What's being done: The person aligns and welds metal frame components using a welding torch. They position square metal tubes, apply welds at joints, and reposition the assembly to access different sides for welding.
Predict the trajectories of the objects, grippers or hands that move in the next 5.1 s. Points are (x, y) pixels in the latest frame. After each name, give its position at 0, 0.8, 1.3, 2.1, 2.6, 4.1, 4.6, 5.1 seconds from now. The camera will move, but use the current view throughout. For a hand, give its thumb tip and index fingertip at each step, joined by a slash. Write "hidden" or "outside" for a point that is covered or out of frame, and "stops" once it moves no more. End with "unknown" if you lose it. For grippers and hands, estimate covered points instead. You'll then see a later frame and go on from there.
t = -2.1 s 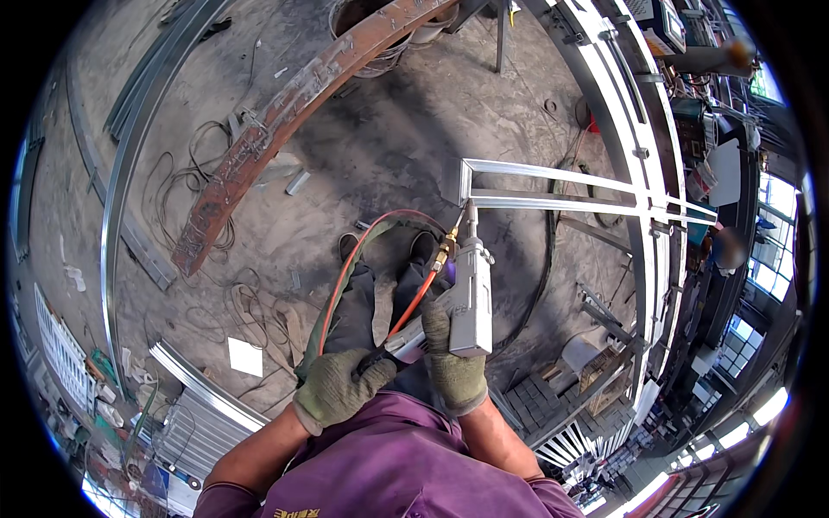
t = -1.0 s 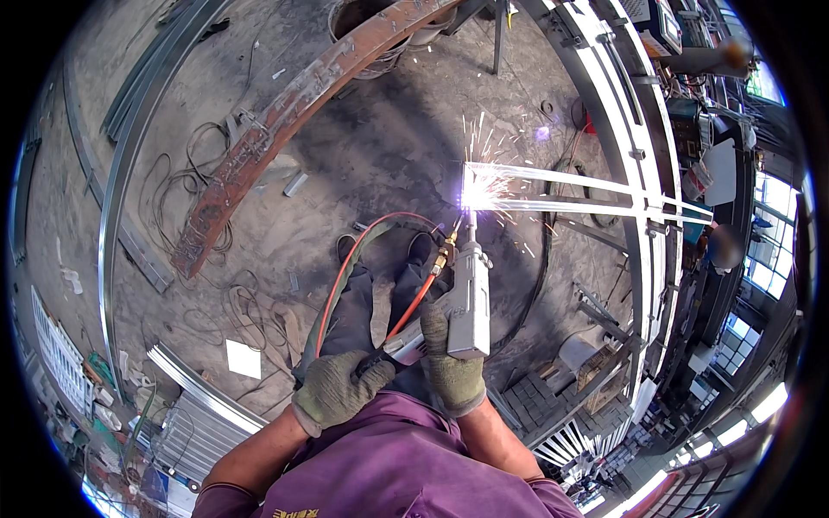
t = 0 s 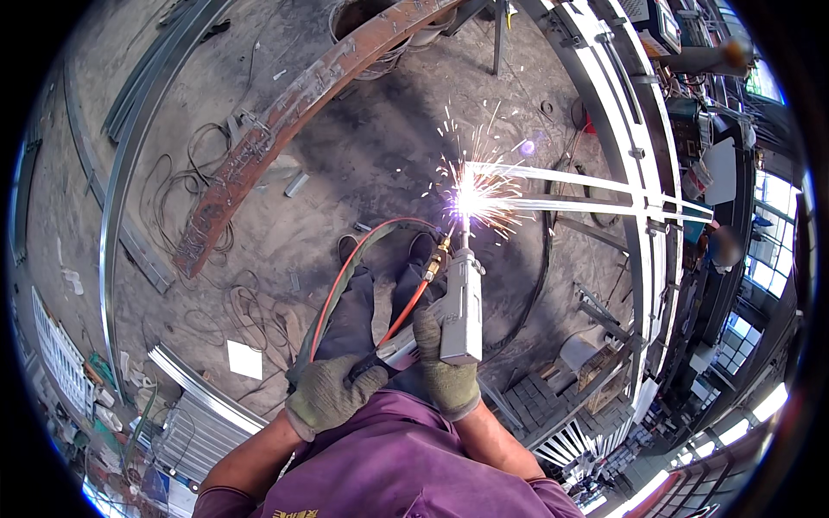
silver handheld welding torch: (462, 300) (559, 311) (581, 300) (568, 315) (566, 290) (480, 247) (479, 239) (481, 240)
long rectangular metal tube frame: (589, 196) (589, 196) (625, 200) (613, 186) stops
left hand: (387, 375)/(368, 371) (468, 320)/(457, 279) (494, 205)/(502, 154) (519, 208)/(516, 190) (298, 370)/(292, 359) (433, 238)/(491, 233) (434, 234)/(490, 224) unknown
right hand: (412, 327)/(425, 317) (517, 324)/(523, 307) (558, 301)/(564, 289) (550, 306)/(550, 296) (551, 282)/(547, 272) (461, 223)/(475, 219) (457, 215)/(462, 214) (455, 212)/(460, 213)

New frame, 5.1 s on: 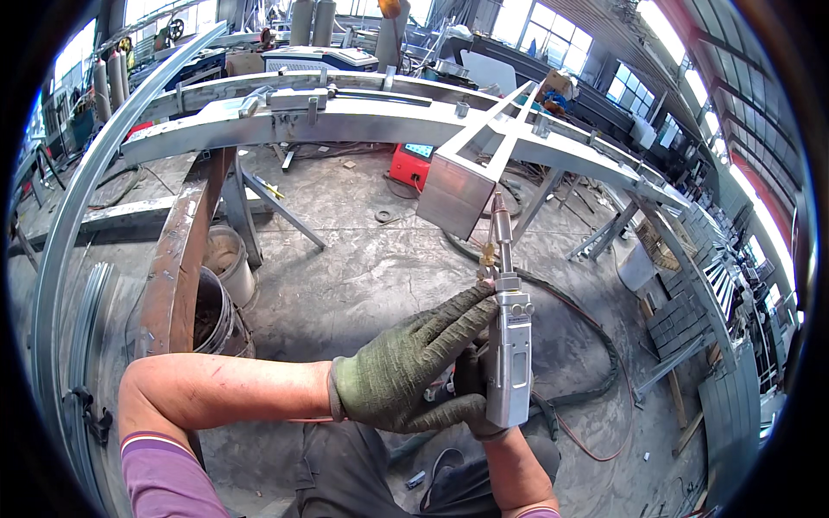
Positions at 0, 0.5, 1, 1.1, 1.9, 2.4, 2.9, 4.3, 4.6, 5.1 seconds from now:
silver handheld welding torch: (509, 337) (506, 335) (505, 335) (506, 335) (502, 336) (502, 338) (498, 338) (495, 344) stops
right hand: (452, 360)/(456, 354) (440, 368)/(456, 364) (446, 361)/(453, 353) (442, 367)/(453, 353) (444, 365)/(455, 347) (439, 374)/(454, 345) (450, 364)/(446, 355) (442, 379)/(449, 355) stops

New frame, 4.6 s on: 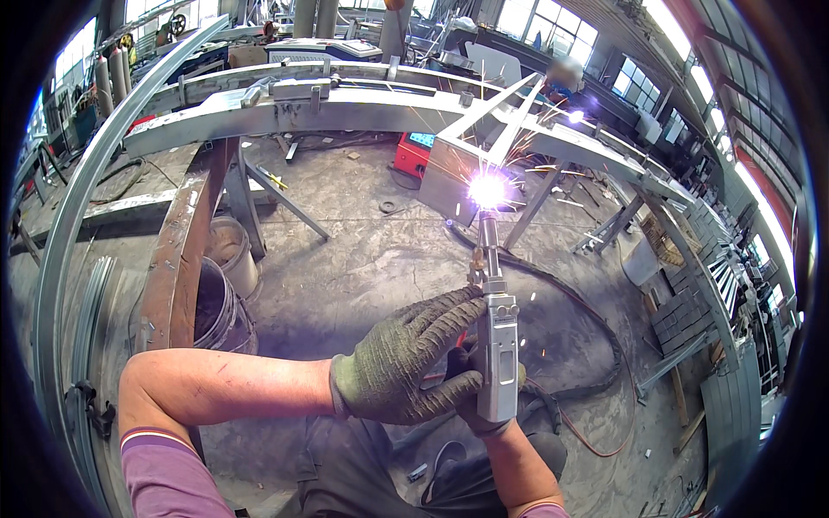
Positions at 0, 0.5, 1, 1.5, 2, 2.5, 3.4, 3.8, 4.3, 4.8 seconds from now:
silver handheld welding torch: (499, 335) (497, 337) (495, 340) (492, 342) (488, 342) (487, 342) (483, 344) (481, 345) (481, 346) (478, 340)
left hand: (468, 384)/(482, 301) (468, 383)/(482, 301) (471, 387)/(481, 304) (469, 388)/(478, 308) (467, 384)/(471, 310) stops
right hand: (445, 367)/(453, 347) (445, 366)/(455, 348) (443, 369)/(450, 350) (445, 370)/(450, 351) (445, 367)/(452, 352) (436, 371)/(448, 355) (443, 371)/(452, 341) (440, 370)/(447, 349) (437, 373)/(446, 354) (443, 378)/(443, 367)

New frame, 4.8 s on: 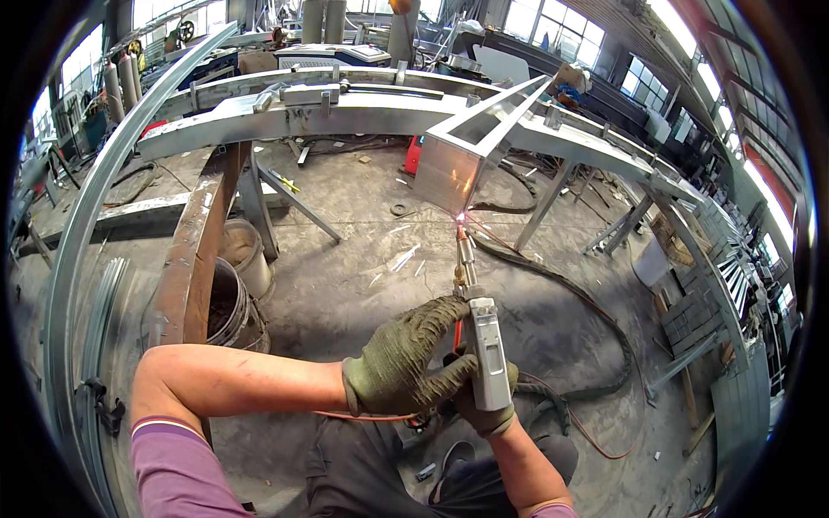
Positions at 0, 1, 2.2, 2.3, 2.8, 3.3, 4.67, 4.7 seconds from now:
silver handheld welding torch: (484, 335) (566, 326) (553, 330) (557, 329) (554, 326) (550, 325) (481, 304) (480, 304)
long rectangular metal tube frame: (484, 128) (483, 128) (513, 129) (512, 137) (518, 134) (512, 112) (473, 119) (473, 119)
left hand: (471, 367)/(474, 305) (448, 113)/(454, 147) (518, 173)/(469, 158) (526, 177)/(481, 153) (519, 167)/(489, 160) (476, 169)/(466, 144) (448, 373)/(459, 291) (448, 372)/(459, 291)
right hand: (451, 374)/(450, 363) (510, 332)/(504, 327) (520, 348)/(528, 339) (526, 346)/(530, 340) (522, 343)/(531, 334) (519, 342)/(529, 330) (438, 334)/(442, 323) (438, 333)/(442, 321)

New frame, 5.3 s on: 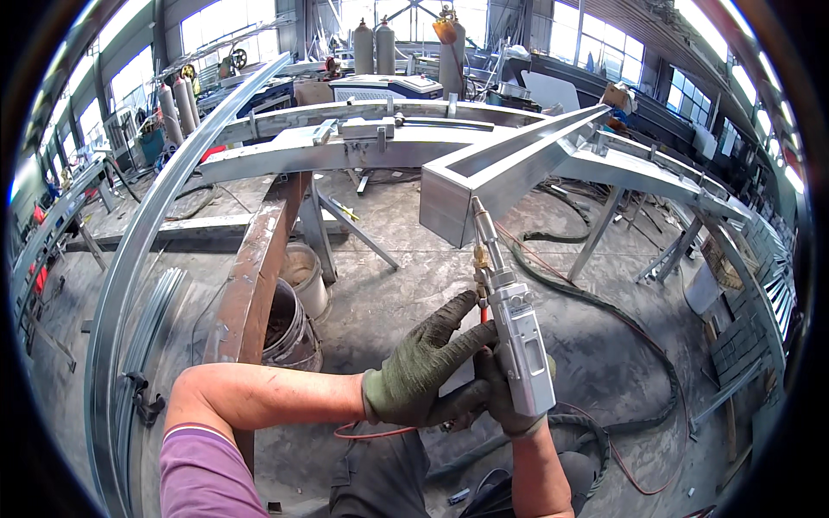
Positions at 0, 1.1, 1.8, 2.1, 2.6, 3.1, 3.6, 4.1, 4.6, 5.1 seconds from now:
silver handheld welding torch: (517, 328) (515, 329) (516, 330) (515, 331) (515, 333) (513, 335) (512, 337) (512, 339) (510, 341) (509, 352)
left hand: (483, 392)/(499, 320) (480, 392)/(498, 325) (481, 391)/(498, 325) (482, 393)/(497, 326) (480, 393)/(494, 331) (481, 393)/(491, 330) (479, 395)/(491, 333) stops
right hand: (479, 353)/(482, 345) (476, 354)/(477, 350) (480, 352)/(478, 355) (478, 354)/(477, 358) (477, 355)/(476, 357) (477, 356)/(476, 360) (479, 357)/(477, 358) (475, 360)/(477, 356) (475, 365)/(476, 343) (461, 387)/(472, 370)

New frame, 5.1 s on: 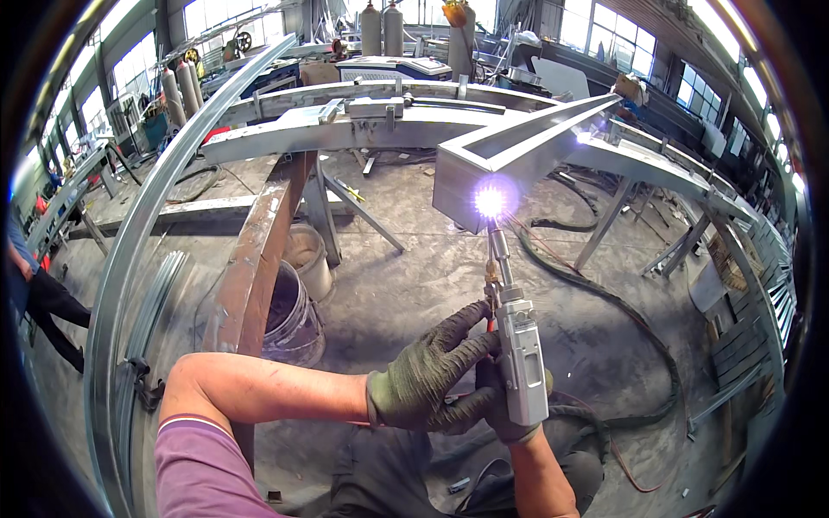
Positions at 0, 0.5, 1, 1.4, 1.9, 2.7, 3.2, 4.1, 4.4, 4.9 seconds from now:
left hand: (485, 397)/(501, 327) (483, 385)/(498, 314) (482, 397)/(501, 329) (482, 396)/(502, 314) stops
right hand: (469, 377)/(480, 359) (474, 372)/(477, 362) (486, 363)/(494, 353) (483, 361)/(485, 353) stops

